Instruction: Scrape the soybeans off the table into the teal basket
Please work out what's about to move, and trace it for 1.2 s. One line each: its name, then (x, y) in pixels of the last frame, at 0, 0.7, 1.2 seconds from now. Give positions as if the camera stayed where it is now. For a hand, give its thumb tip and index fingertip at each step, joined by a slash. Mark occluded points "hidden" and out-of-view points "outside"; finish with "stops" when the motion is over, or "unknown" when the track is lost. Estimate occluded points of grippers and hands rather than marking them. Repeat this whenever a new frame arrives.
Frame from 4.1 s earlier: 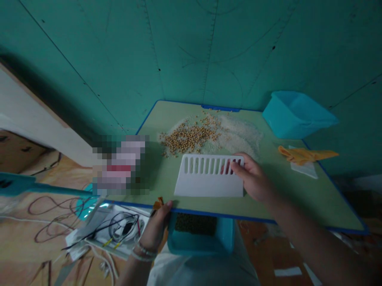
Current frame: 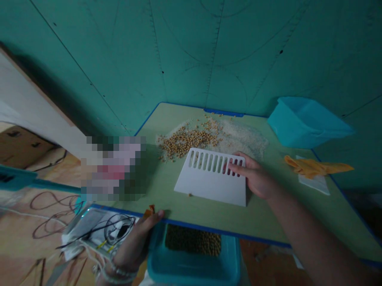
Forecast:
white slotted plastic scraper: (213, 176) (210, 194) (210, 201)
single soybean: (190, 195) (189, 220) (187, 224)
left hand: (166, 212)/(168, 204) (167, 213)/(172, 207) (167, 210)/(175, 208)
right hand: (227, 165)/(231, 162) (224, 180)/(226, 177) (230, 194)/(230, 190)

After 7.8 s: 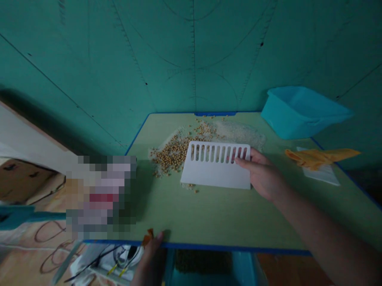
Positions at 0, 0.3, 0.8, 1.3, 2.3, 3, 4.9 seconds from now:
white slotted plastic scraper: (217, 165) (216, 167) (215, 171) (214, 174) (215, 196) (217, 200) (249, 185)
small bunch of soybeans: (193, 189) (194, 190) (194, 195) (195, 201) (201, 223) (221, 240) hidden
left hand: (166, 231)/(165, 222) (165, 229)/(160, 233) (165, 233)/(164, 231) (164, 233)/(160, 232) (166, 231)/(163, 232) (169, 231)/(171, 225) unknown
right hand: (234, 158)/(233, 152) (233, 160)/(232, 153) (232, 163)/(230, 156) (231, 165)/(228, 158) (235, 189)/(233, 180) (239, 190)/(235, 181) (276, 180)/(272, 173)

